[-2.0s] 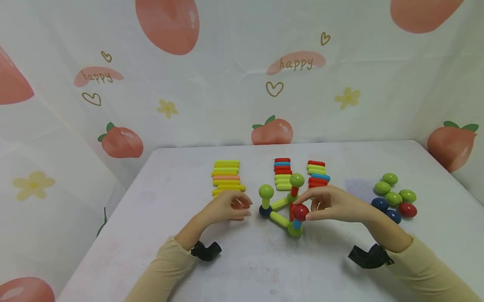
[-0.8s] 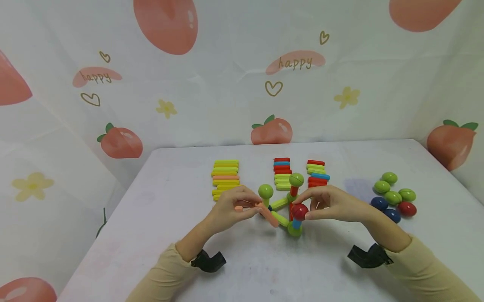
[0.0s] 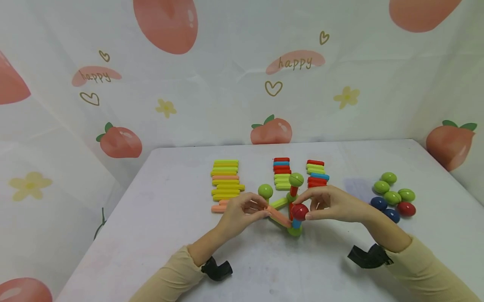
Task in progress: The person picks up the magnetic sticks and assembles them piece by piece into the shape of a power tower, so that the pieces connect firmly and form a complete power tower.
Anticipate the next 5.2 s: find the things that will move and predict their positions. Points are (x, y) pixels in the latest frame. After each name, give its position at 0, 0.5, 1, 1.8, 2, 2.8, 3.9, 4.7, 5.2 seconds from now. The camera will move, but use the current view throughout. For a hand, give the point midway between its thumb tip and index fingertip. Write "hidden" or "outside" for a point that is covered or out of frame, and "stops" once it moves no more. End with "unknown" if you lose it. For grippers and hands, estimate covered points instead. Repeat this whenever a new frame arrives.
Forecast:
long peach magnetic stick: (220, 209) (220, 209) (220, 209) (220, 209) (235, 210) (239, 196) (270, 184) (277, 192) (279, 192)
left hand: (266, 210) (262, 194) (267, 194) (239, 213) (237, 214) (243, 193) (270, 179) (280, 185) (282, 186)

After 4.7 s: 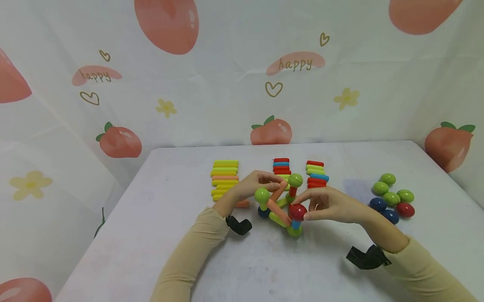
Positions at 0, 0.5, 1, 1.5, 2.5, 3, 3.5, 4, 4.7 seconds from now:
long peach magnetic stick: (241, 204) (241, 204) (241, 204) (241, 204) (244, 176) (283, 187) (293, 200) (293, 201) hidden
left hand: (280, 185) (282, 186) (280, 186) (251, 198) (245, 169) (277, 186) (293, 205) stops

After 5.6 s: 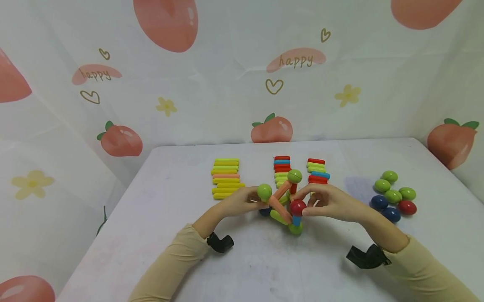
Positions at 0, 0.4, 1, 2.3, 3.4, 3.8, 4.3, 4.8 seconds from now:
long peach magnetic stick: (281, 210) (279, 211) (277, 214) (283, 214) (270, 213) (271, 212) (274, 209) (274, 210)
long peach magnetic stick: (281, 190) (277, 192) (272, 194) (276, 194) (267, 195) (271, 194) (277, 192) (277, 192)
long peach magnetic stick: hidden (289, 199) (285, 201) (289, 201) (273, 201) (275, 201) hidden hidden
short lime-green magnetic stick: hidden (321, 197) (318, 196) (292, 191) (282, 193) (286, 193) (290, 194) (291, 194)
short red magnetic stick: hidden (316, 190) (316, 190) hidden (316, 191) (295, 166) (276, 174) (274, 180)
left hand: (267, 205) (264, 211) (262, 217) (266, 218) (248, 200) (250, 196) (256, 190) (255, 191)
right hand: (298, 209) (312, 191) (320, 201) (295, 203) (319, 194) (298, 172) (279, 178) (276, 182)

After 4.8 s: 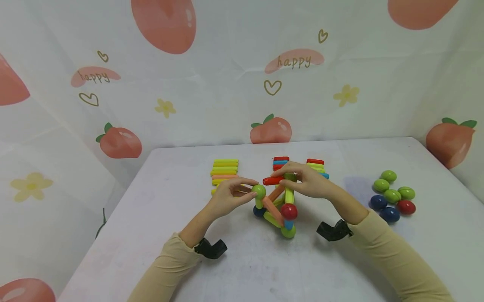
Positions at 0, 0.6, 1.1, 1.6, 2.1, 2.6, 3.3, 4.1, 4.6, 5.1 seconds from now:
magnetic stick-and-ball tower: (277, 206) (277, 206) (267, 203) (262, 202) (265, 201) (272, 201) stops
long peach magnetic stick: (273, 211) (273, 210) (264, 211) (262, 212) (266, 210) (276, 211) (275, 210) (271, 210) stops
long peach magnetic stick: (276, 193) (275, 195) (263, 193) (257, 194) (260, 193) hidden hidden hidden hidden hidden
short lime-green magnetic stick: (290, 195) (290, 196) (277, 190) (271, 188) (274, 187) (278, 184) stops
short red magnetic stick: (273, 180) (273, 186) (261, 185) (254, 186) (257, 186) (263, 187) stops
short lime-green magnetic stick: (288, 186) (288, 186) (288, 186) (284, 187) (283, 167) (273, 202) (276, 198) (270, 199) stops
left hand: (254, 192) (256, 191) (243, 195) (238, 200) (242, 202) (251, 203) (252, 203) (247, 201) stops
right hand: (275, 182) (275, 185) (292, 183) (290, 190) (289, 174) (280, 205) (284, 203) (312, 181) (317, 186) (316, 189)

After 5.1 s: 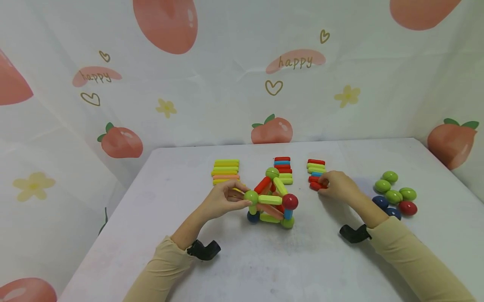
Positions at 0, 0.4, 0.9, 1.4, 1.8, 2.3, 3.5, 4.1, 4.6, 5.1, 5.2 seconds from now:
magnetic stick-and-ball tower: (271, 201) (277, 202) (279, 202) (279, 201) (279, 201) (279, 201) (287, 202) (281, 200) (277, 199) stops
long peach magnetic stick: (271, 211) (276, 212) (277, 212) (278, 211) (278, 211) (277, 211) (288, 212) (280, 211) (276, 209) stops
short lime-green magnetic stick: (280, 186) (287, 187) (289, 188) (289, 188) (289, 188) (289, 188) hidden (291, 187) (287, 187) stops
short red magnetic stick: (262, 185) (269, 186) (271, 186) (271, 186) (271, 185) (271, 185) hidden (274, 185) (269, 184) stops
short lime-green magnetic stick: (270, 200) (276, 200) (278, 200) (278, 201) (278, 200) (278, 201) (288, 201) (281, 200) (275, 199) stops
short red magnetic stick: (316, 186) (298, 163) (283, 162) (283, 164) (283, 163) (283, 163) (291, 161) (284, 163) (281, 162) stops
short red magnetic stick: (315, 180) (315, 180) (315, 180) (315, 180) (316, 180) (316, 176) (271, 187) (261, 187) (257, 185) stops
left hand: (247, 199) (253, 199) (255, 199) (255, 199) (255, 199) (255, 199) (265, 200) (257, 199) (252, 197) stops
right hand: (317, 190) (298, 167) (283, 165) (302, 163) (315, 180) (315, 180) (272, 190) (304, 168) (319, 178) stops

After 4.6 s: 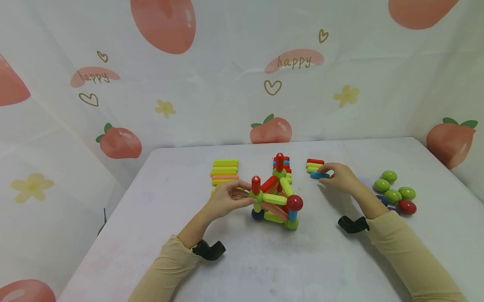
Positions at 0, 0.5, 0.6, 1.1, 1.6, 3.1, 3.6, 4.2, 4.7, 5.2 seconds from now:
short blue magnetic stick: (320, 175) (319, 176) (319, 177) (306, 175) (299, 190) (299, 192) (303, 193) stops
navy blue magnetic ball: (382, 199) (382, 199) (382, 199) (382, 199) (382, 199) (378, 202) (337, 166) (290, 146) stops
right hand: (318, 178) (319, 179) (319, 179) (305, 178) (300, 194) (374, 201) (337, 165) (291, 145) (300, 144) (354, 171)

